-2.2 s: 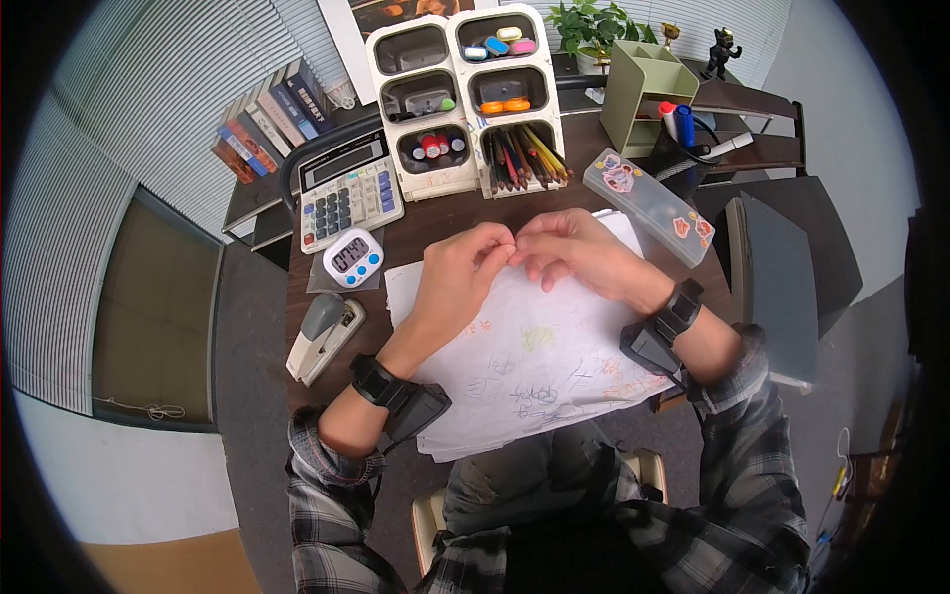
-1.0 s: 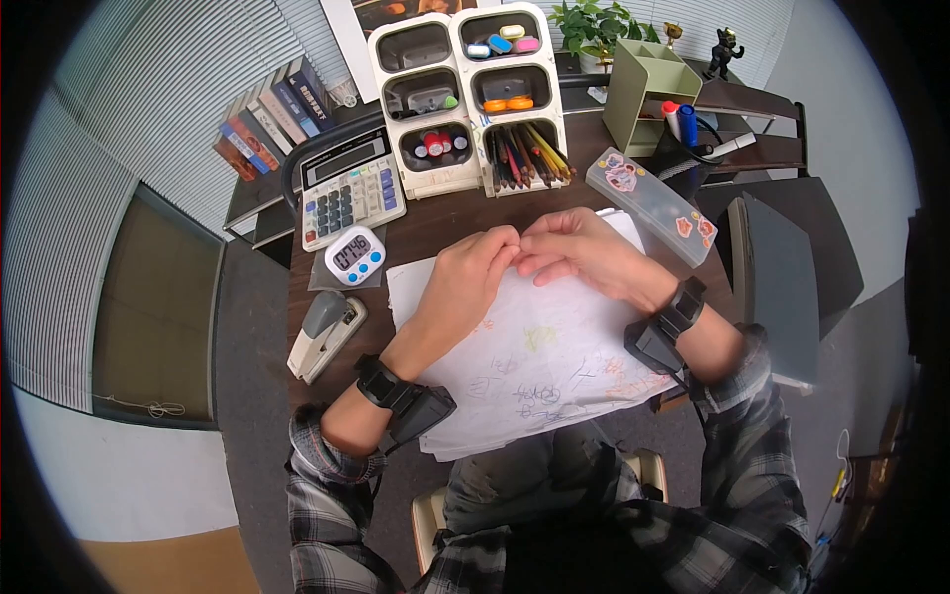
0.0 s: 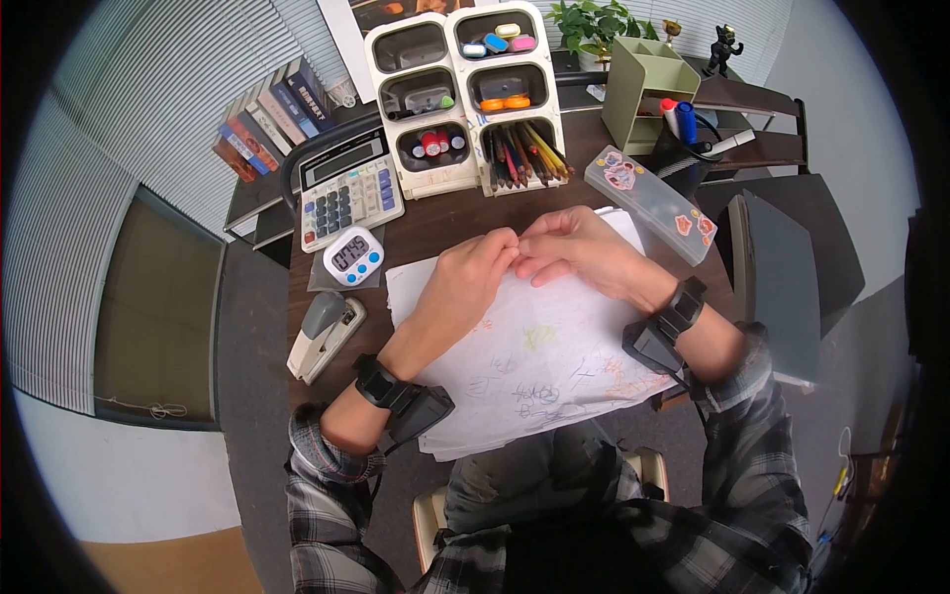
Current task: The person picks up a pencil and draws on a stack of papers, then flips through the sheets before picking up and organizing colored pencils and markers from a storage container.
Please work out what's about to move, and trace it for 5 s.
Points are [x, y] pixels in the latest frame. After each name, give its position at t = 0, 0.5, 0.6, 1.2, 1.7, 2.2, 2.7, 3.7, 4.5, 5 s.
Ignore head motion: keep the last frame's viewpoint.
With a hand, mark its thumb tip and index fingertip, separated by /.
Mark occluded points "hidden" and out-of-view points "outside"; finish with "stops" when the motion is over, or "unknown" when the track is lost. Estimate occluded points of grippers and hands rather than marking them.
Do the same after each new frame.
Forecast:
left hand: [511, 252]/[511, 243] [509, 247]/[506, 236] [511, 246]/[508, 232] [515, 253]/[513, 241] [517, 254]/[516, 244] [510, 241]/[509, 233] [488, 228]/[488, 217] [447, 221]/[445, 211] [424, 215]/[429, 205] [417, 224]/[435, 211]
right hand: [524, 243]/[519, 250] [522, 235]/[514, 247] [523, 236]/[515, 247] [534, 240]/[526, 251] [534, 243]/[524, 257] [528, 231]/[518, 246] [526, 236]/[520, 247] [537, 213]/[534, 221] [534, 228]/[530, 231] [533, 228]/[530, 234]

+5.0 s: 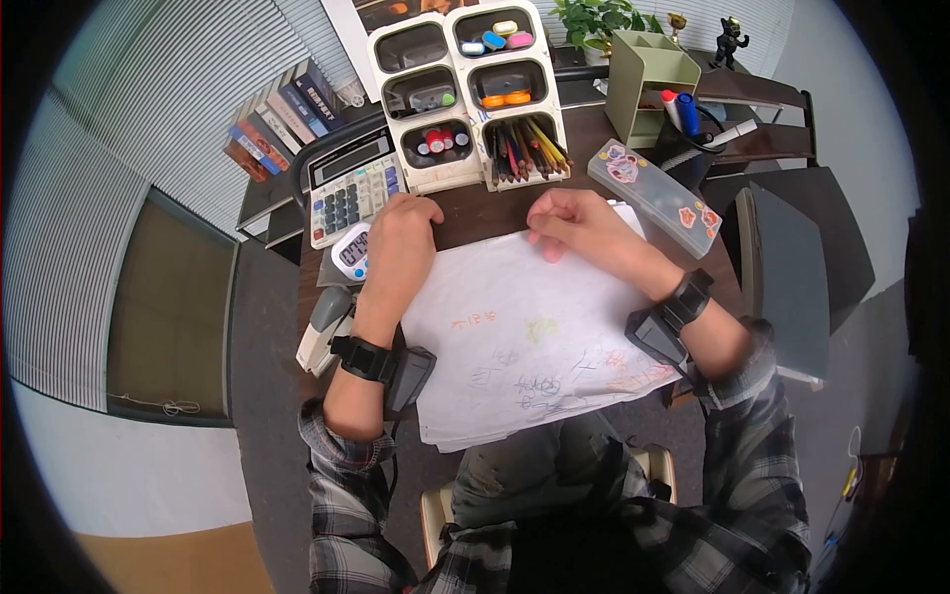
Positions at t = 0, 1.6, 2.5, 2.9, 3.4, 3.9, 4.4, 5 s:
left hand: [421, 220]/[439, 207] [412, 226]/[425, 216] [421, 134]/[386, 100] [449, 111]/[434, 84] [447, 100]/[449, 76] [505, 184]/[511, 141] [517, 175]/[520, 140] [509, 171]/[502, 145]

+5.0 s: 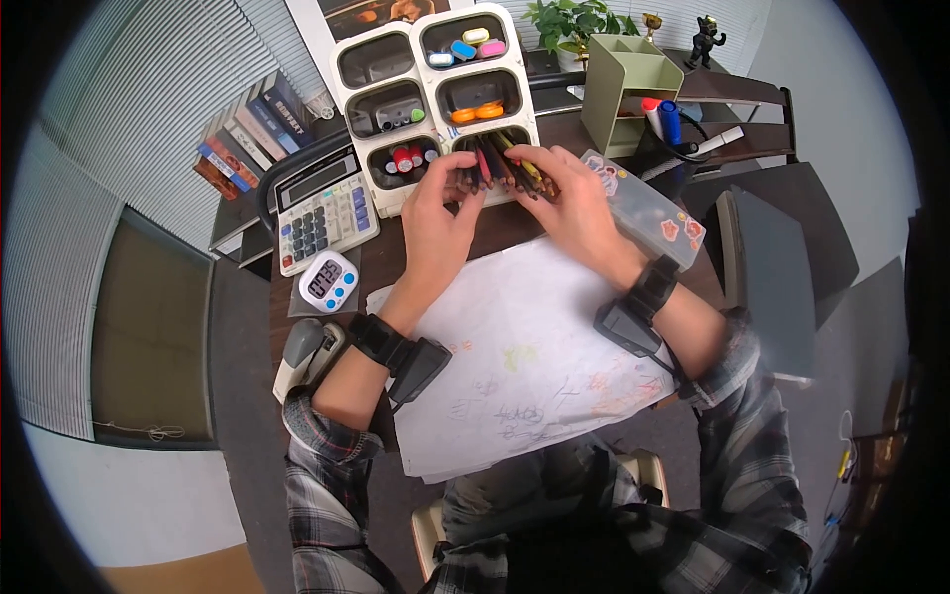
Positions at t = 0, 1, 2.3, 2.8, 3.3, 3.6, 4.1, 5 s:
left hand: [482, 189]/[473, 163] [476, 183]/[463, 169] [471, 187]/[469, 162] [461, 186]/[461, 162] [479, 199]/[469, 166] [483, 195]/[468, 168] stops
right hand: [522, 194]/[514, 153] [533, 195]/[531, 156] [536, 193]/[544, 170] [534, 191]/[543, 178] [522, 196]/[530, 197] stops

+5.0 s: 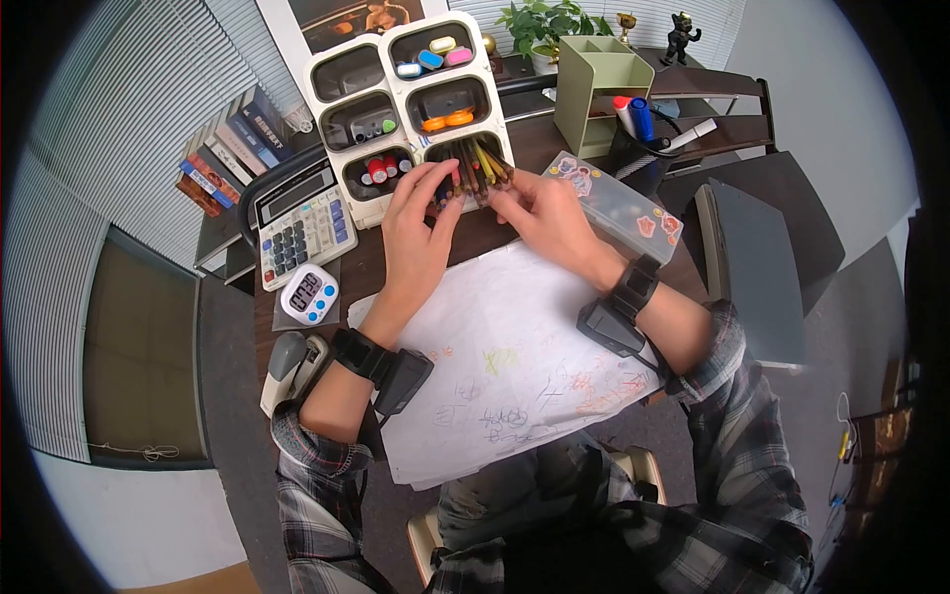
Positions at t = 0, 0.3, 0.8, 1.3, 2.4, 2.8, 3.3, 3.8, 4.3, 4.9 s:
left hand: [456, 197]/[454, 165] [456, 201]/[454, 170] [461, 203]/[451, 175] [459, 201]/[448, 176] [451, 199]/[450, 170] [457, 203]/[447, 165] [450, 202]/[444, 174] [448, 196]/[437, 173] [445, 197]/[437, 172] [436, 192]/[434, 171]
right hand: [491, 193]/[501, 203] [494, 198]/[504, 200] [491, 205]/[507, 202] [490, 204]/[513, 198] [501, 196]/[515, 199] [505, 198]/[517, 196] [511, 196]/[507, 163] [508, 190]/[505, 163] [509, 186]/[499, 161] [511, 184]/[495, 160]

